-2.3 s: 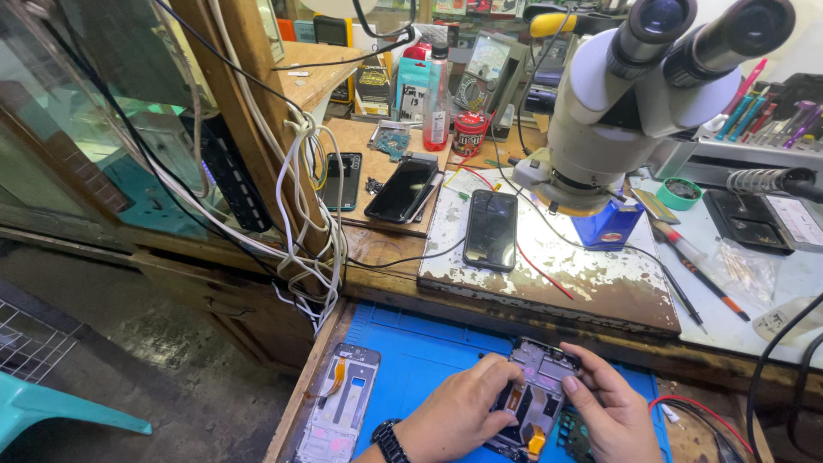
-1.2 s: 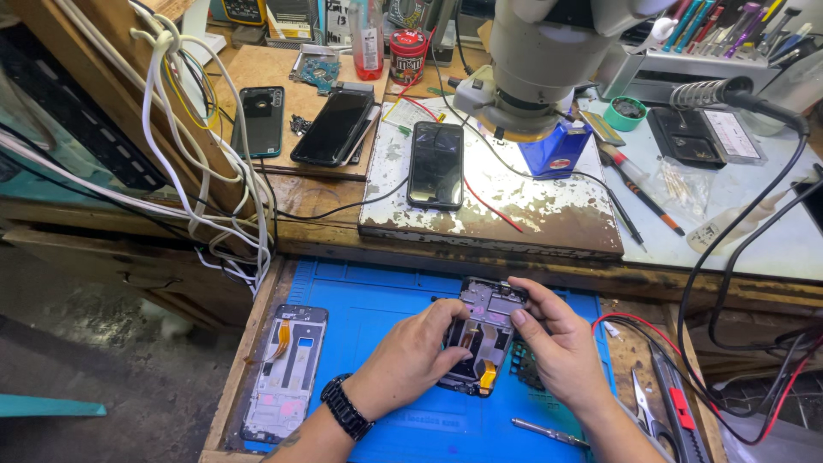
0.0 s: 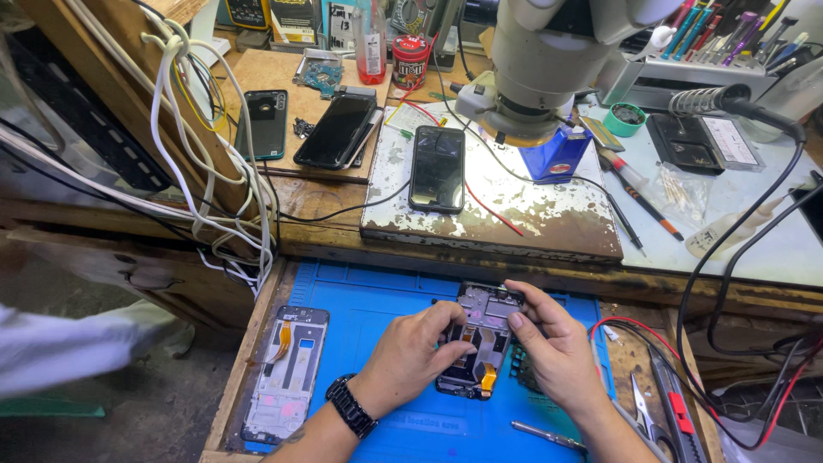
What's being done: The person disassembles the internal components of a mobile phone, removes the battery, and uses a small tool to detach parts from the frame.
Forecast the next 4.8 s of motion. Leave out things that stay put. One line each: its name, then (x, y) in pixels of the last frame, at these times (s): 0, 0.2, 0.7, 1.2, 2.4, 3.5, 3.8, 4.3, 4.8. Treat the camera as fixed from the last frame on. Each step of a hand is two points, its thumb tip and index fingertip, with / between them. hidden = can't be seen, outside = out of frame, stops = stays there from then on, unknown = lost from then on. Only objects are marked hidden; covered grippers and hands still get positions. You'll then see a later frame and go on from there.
left hand: (472, 348)/(460, 317) (472, 347)/(459, 319) (473, 344)/(459, 320) (470, 343)/(451, 280) (468, 359)/(458, 273) (473, 341)/(460, 311) (475, 342)/(459, 317) (476, 342)/(460, 320) (473, 337)/(466, 312)

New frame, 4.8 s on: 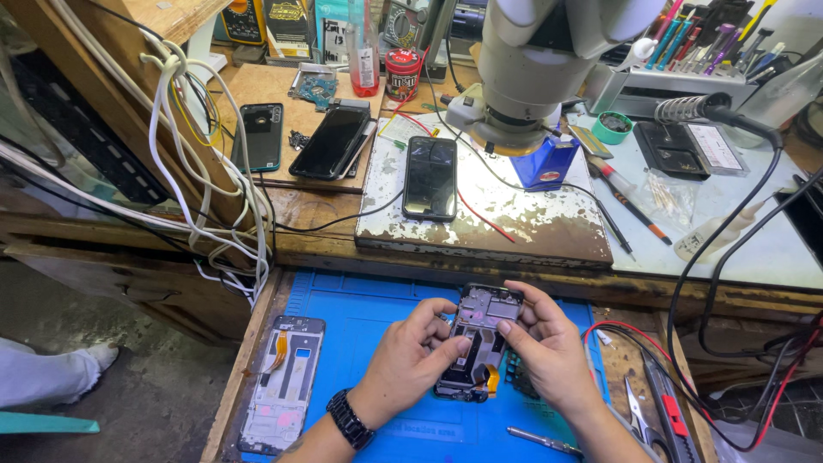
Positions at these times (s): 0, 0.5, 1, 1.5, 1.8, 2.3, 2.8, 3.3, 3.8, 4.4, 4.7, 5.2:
phone frame with black battery bay and orange flex cables: (477, 342) (476, 342) (475, 342) (475, 342) (475, 345) (478, 345) (482, 348) (481, 350) (480, 348) (410, 306) (442, 378) (434, 398)
tiny metallic phone component: hidden hidden hidden hidden hidden hidden hidden hidden hidden (490, 319) (486, 318) (465, 328)
left hand: (465, 341)/(458, 317) (453, 326)/(454, 318) (453, 326)/(452, 326) (454, 328)/(451, 328) (455, 328)/(452, 332) (461, 335)/(457, 332) (467, 346)/(463, 338) (470, 353)/(467, 344) (470, 347)/(468, 328) (391, 285)/(395, 266) (438, 351)/(451, 340) (450, 371)/(463, 363)
right hand: (501, 327)/(504, 284) (498, 326)/(503, 285) (498, 327)/(501, 287) (497, 328)/(500, 287) (496, 329)/(500, 288) (494, 330)/(506, 281) (492, 337)/(488, 317) (487, 347)/(483, 330) (486, 339)/(487, 328) (497, 323)/(496, 322) (493, 322)/(494, 319) (473, 332)/(473, 327)

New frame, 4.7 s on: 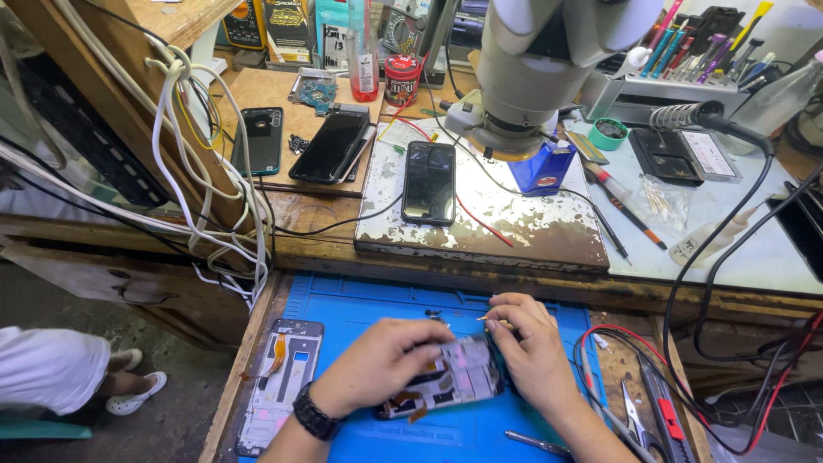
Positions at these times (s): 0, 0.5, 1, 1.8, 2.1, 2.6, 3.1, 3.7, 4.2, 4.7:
phone frame with black battery bay and orange flex cables: (440, 378) (433, 398) (434, 394) (447, 374) (452, 352) (480, 327) (476, 338) (473, 344) (476, 335) (495, 308)
tiny metallic phone component: (484, 319) (463, 329) (466, 334) (468, 331) hidden hidden hidden hidden hidden hidden
left hand: (436, 351)/(449, 341) (449, 372)/(461, 364) (446, 364)/(457, 353) (449, 348)/(452, 337) (441, 329)/(446, 317) (447, 331)/(454, 313) (453, 338)/(450, 338) (458, 337)/(441, 346) (452, 328)/(450, 330) (455, 346)/(450, 286)
right hand: (491, 324)/(492, 320) (470, 333)/(471, 328) (472, 329)/(470, 322) (504, 329)/(497, 317) (494, 353)/(481, 320) (530, 316)/(517, 295) (519, 325)/(507, 302) (513, 330)/(501, 307) (519, 322)/(507, 303) (544, 304)/(536, 283)

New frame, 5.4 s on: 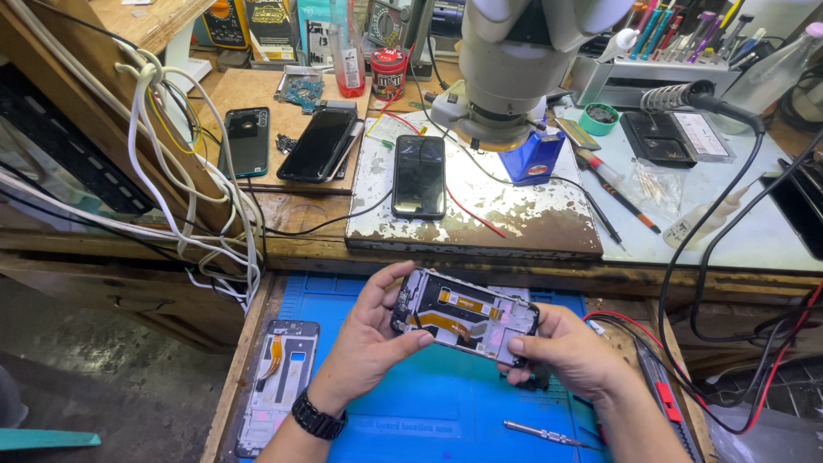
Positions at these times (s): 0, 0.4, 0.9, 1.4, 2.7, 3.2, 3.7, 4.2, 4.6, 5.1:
phone frame with black battery bay and orange flex cables: (464, 316) (442, 312) (462, 346) (471, 353) (474, 362) (477, 359) (449, 355) (424, 389) stops
silver precision screwdriver: (543, 433) (543, 433) (543, 433) (543, 433) (543, 433) (543, 433) (543, 433) (539, 437) (534, 350) (516, 310)
left hand: (430, 335)/(415, 264) (403, 304)/(397, 273) (440, 327)/(444, 299) (457, 347)/(456, 290) (469, 363)/(467, 300) (463, 351)/(464, 295) (440, 333)/(447, 298) (459, 383)/(464, 361) (456, 428)/(468, 368) (457, 425)/(461, 371)
right hand: (509, 341)/(499, 333) (494, 345)/(482, 323) (490, 334)/(490, 305) (486, 330)/(489, 309) (483, 337)/(486, 326) (499, 319)/(496, 299) (520, 327)/(517, 313) (554, 450)/(551, 426) (555, 373)/(548, 349) (514, 328)/(516, 308)

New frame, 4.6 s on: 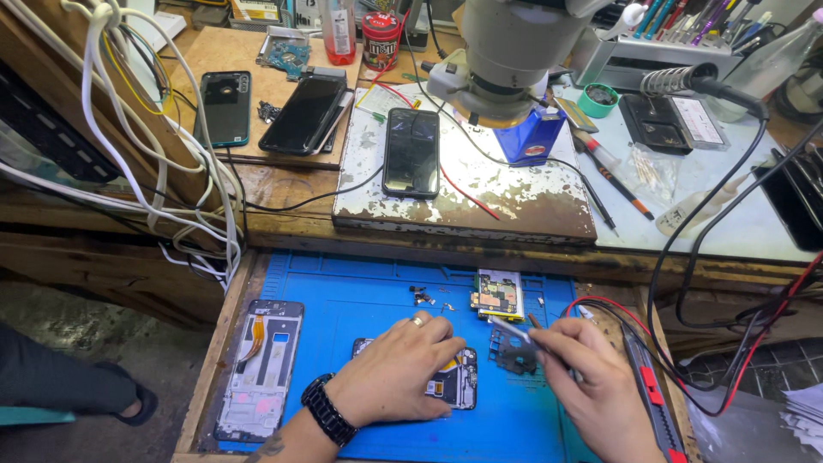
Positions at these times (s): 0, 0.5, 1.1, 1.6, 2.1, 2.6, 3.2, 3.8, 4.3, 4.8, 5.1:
silver precision screwdriver: (527, 338) (512, 298) (487, 322) (486, 326) (488, 325) (497, 325) (500, 326) (496, 319) stops
left hand: (443, 414)/(457, 354) (445, 411)/(451, 357) (443, 409)/(448, 356) (428, 410)/(435, 339) (399, 408)/(407, 347) (406, 404)/(413, 344) stops
right hand: (545, 361)/(539, 337) (506, 315)/(508, 295) (482, 343)/(490, 301) (481, 345)/(488, 303) (483, 343)/(490, 302) (488, 335)/(496, 305) (494, 327)/(499, 306) (498, 333)/(492, 304) (498, 331)/(493, 298) (498, 333)/(494, 298) (496, 340)/(492, 294)

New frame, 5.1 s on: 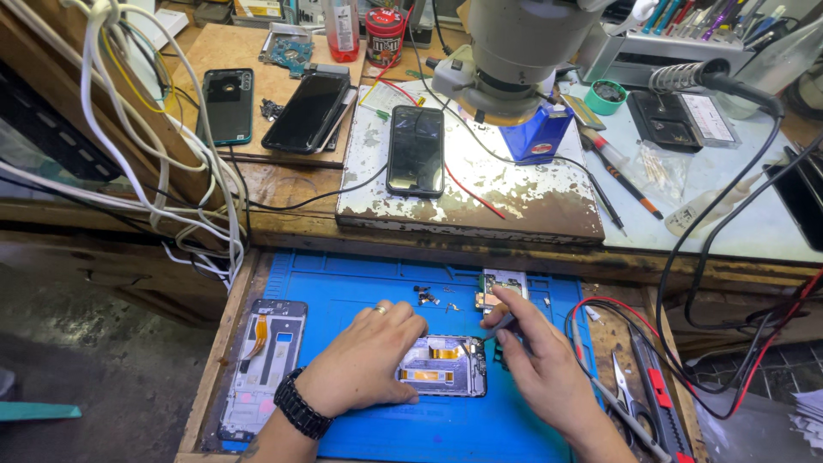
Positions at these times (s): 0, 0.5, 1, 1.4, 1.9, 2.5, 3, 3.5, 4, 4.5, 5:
silver precision screwdriver: (498, 316) (508, 321) (506, 323) (503, 325) (506, 324) (511, 320) (509, 324) (526, 313) (543, 334) (528, 407) (526, 391)
left hand: (411, 401)/(417, 342) (410, 400)/(417, 342) (411, 401)/(417, 343) (410, 399)/(417, 343) (410, 401)/(416, 343) (414, 404)/(416, 341) (463, 346)/(457, 337) (439, 315)/(430, 312) (439, 314)/(424, 317) (456, 382)/(449, 352) (440, 366)/(431, 356)
right hand: (500, 337)/(496, 290) (499, 336)/(504, 288) (497, 335)/(501, 288) (494, 343)/(493, 299) (497, 340)/(495, 296) (505, 334)/(512, 287) (506, 337)/(517, 301) (522, 325)/(537, 291) (533, 329)/(534, 291) (500, 378)/(482, 355) (504, 389)/(493, 359)

